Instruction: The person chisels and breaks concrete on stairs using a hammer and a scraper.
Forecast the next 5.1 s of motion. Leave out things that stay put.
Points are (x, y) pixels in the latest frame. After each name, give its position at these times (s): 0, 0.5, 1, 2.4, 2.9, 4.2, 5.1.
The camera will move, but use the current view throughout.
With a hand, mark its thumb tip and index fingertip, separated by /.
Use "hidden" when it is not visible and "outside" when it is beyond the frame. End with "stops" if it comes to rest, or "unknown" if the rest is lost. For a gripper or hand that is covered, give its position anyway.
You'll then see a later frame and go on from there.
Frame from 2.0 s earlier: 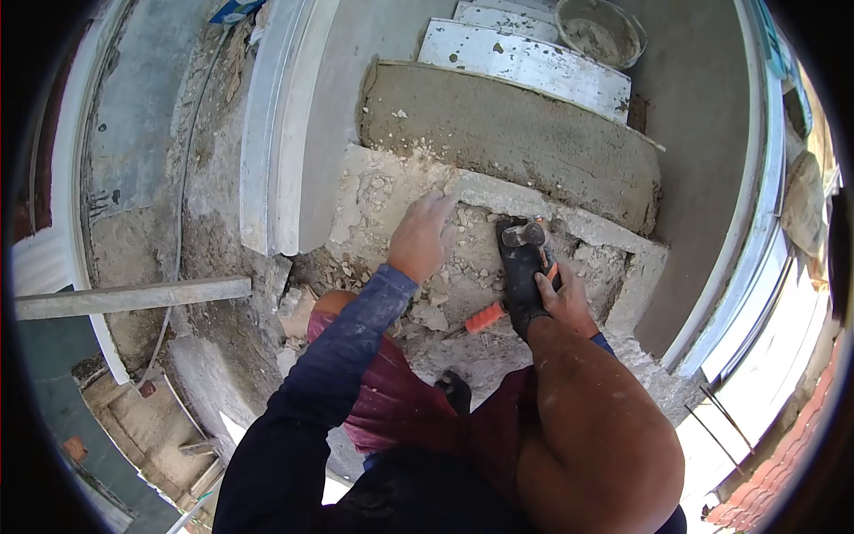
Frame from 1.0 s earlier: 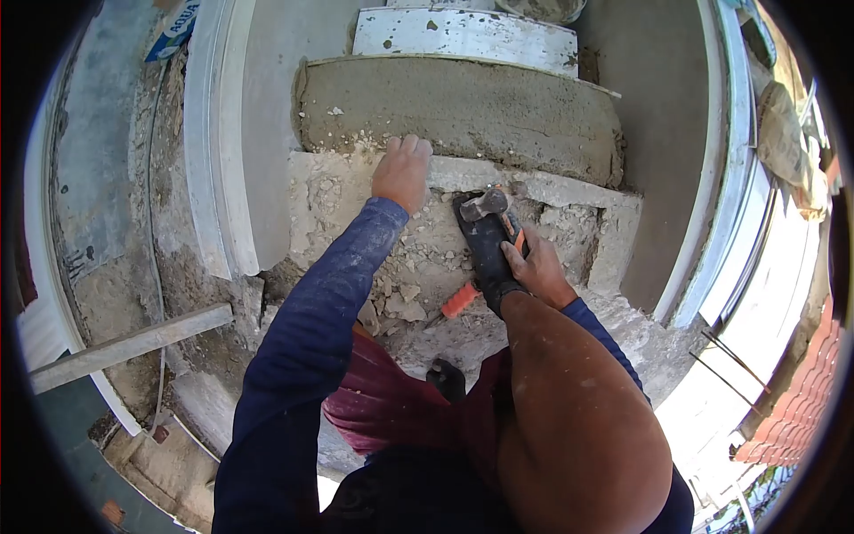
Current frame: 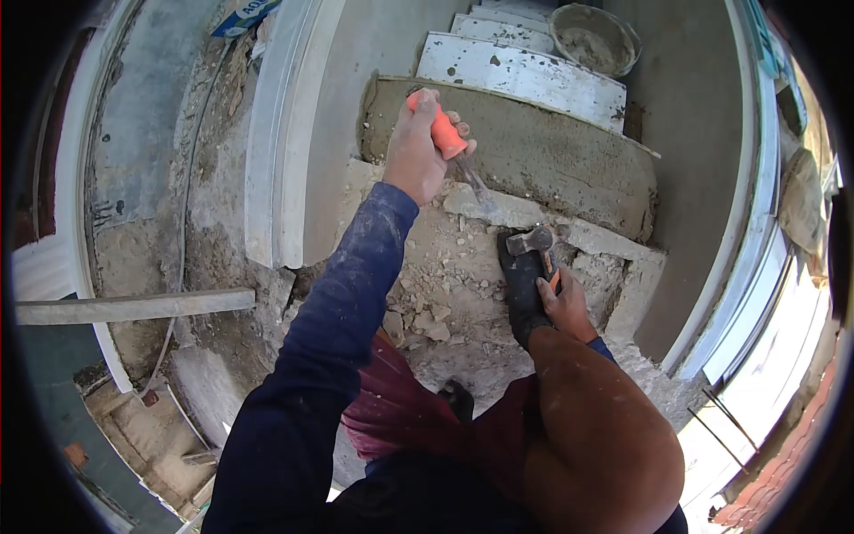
ball-peen hammer with orange and black handle: (550, 272) (555, 260) (611, 48) (610, 40) (608, 31) (557, 112) (588, 283)
chisel with orange handle: (451, 144) (474, 125) (487, 123) (487, 127) (486, 128) (478, 145) (505, 214)
left hand: (428, 95)/(440, 98) (493, 95)/(490, 101) (511, 105)/(494, 113) (510, 115)/(492, 115) (507, 117)/(490, 117) (503, 131)/(486, 135) (516, 224)/(522, 196)
right hand: (541, 280)/(550, 276) (545, 272)/(550, 264) (584, 17)/outside (579, 6)/outside outside (541, 111)/(536, 85) (574, 288)/(579, 277)

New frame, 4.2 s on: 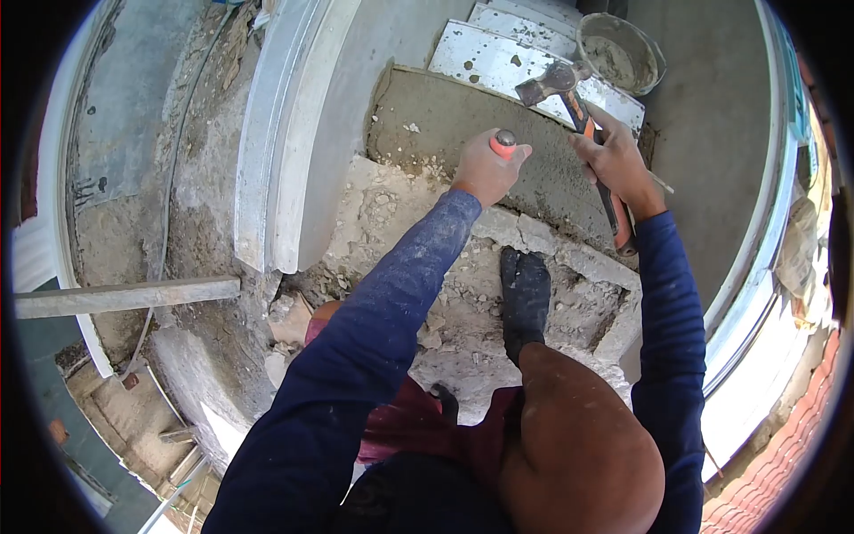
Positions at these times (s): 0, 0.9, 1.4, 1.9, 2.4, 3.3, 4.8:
ball-peen hammer with orange and black handle: (591, 144) (588, 313) (588, 323) (584, 330) (573, 341) (557, 421) (680, 168)
chisel with orange handle: (498, 160) (514, 233) (521, 238) (528, 238) (417, 282) (454, 315) (567, 160)
left hand: (528, 150)/(508, 151) (524, 245)/(534, 217) (532, 256)/(535, 225) (532, 253)/(537, 231) (439, 282)/(427, 275) (451, 320)/(453, 301) (591, 171)/(562, 143)
right hand: (576, 141)/(572, 109) (574, 317)/(580, 306) (574, 326)/(580, 328) (571, 335)/(576, 332) (582, 368)/(583, 360) (554, 474)/(566, 456) (667, 141)/(667, 136)

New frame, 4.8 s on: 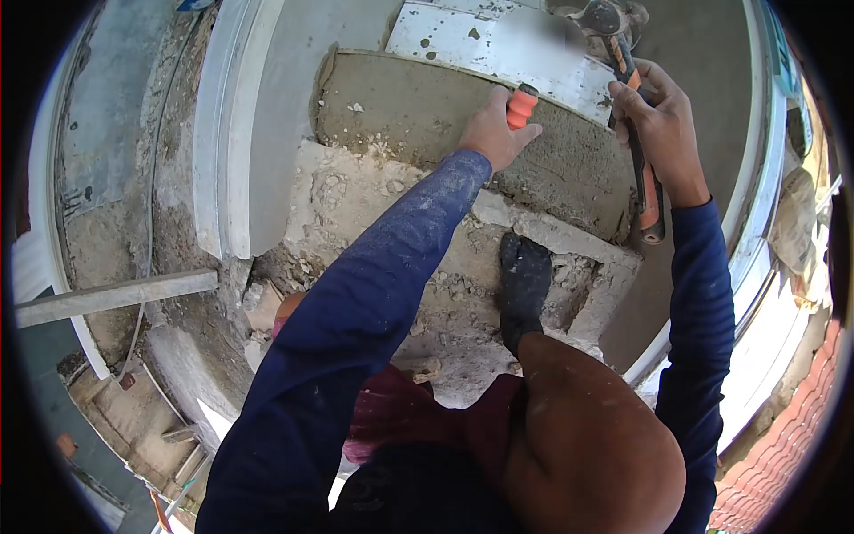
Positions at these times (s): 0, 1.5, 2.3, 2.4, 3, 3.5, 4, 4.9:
ball-peen hammer with orange and black handle: (635, 113) (621, 88) (675, 45) (635, 83) (631, 93) (648, 112) (542, 236) (561, 296)
chisel with orange handle: (514, 123) (516, 121) (516, 125) (516, 125) (512, 133) (483, 221) (428, 268) (406, 248)
broken concrete chunk: hidden hidden hidden hidden hidden (503, 244) (448, 295) hidden
left hand: (541, 132)/(508, 106) (531, 124)/(508, 115) (532, 134)/(508, 123) (534, 128)/(512, 117) (530, 141)/(509, 129) (502, 228)/(490, 198) (446, 287)/(435, 248) (408, 253)/(413, 223)
right hand: (613, 83)/(616, 80) (591, 55)/(583, 40) (640, 17)/outside (605, 55)/(594, 30) (604, 80)/(591, 55) (632, 84)/(633, 54) (526, 230)/(531, 187) (552, 311)/(567, 276)

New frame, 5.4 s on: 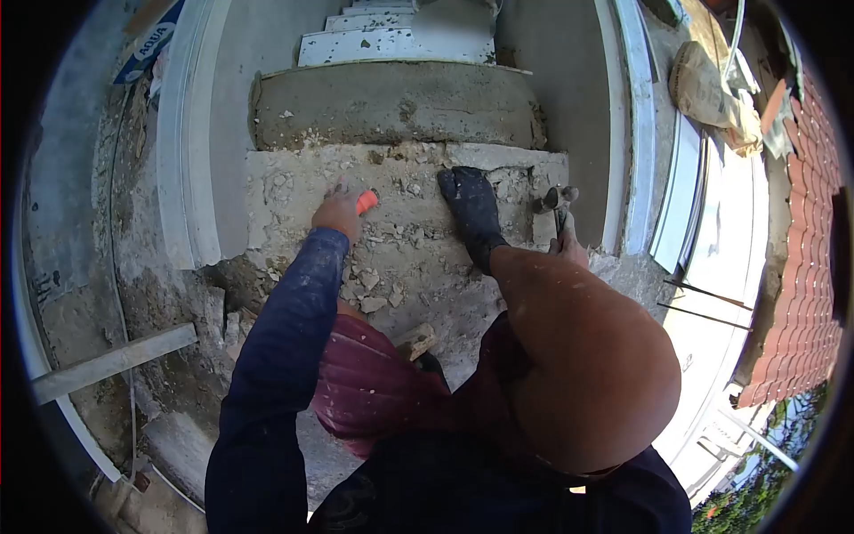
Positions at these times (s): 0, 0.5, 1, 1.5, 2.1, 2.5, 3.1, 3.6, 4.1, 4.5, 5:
ball-peen hammer with orange and black handle: (560, 224) (569, 211) (568, 216) (586, 86) (524, 39) (531, 22) (517, 22) (531, 10) (523, 26) (554, 40) (580, 102)
chisel with orange handle: (358, 208) (357, 207) (417, 117) (458, 88) (473, 86) (465, 85) (463, 85) (462, 86) (462, 102) (451, 140) (390, 191)
broken concrete chunk: hidden hidden hidden hidden hidden hidden hidden hidden (472, 161) (467, 162) (412, 214)
left hand: (353, 213)/(356, 189) (354, 216)/(360, 193) (444, 112)/(427, 111) (475, 73)/(458, 71) (488, 83)/(468, 76) (479, 80)/(459, 76) (478, 80)/(458, 76) (478, 83)/(458, 79) (477, 96)/(462, 89) (464, 144)/(459, 124) (398, 209)/(399, 190)
right hand: (555, 242)/(564, 222) (567, 225)/(567, 207) (570, 233)/(573, 202) (578, 87)/(575, 64) (507, 31)/(494, 18) (506, 15)/(498, 1) (503, 23)/(486, 9) (514, 7)/outside (505, 23)/(494, 11) (533, 30)/(532, 10) (564, 98)/(563, 71)

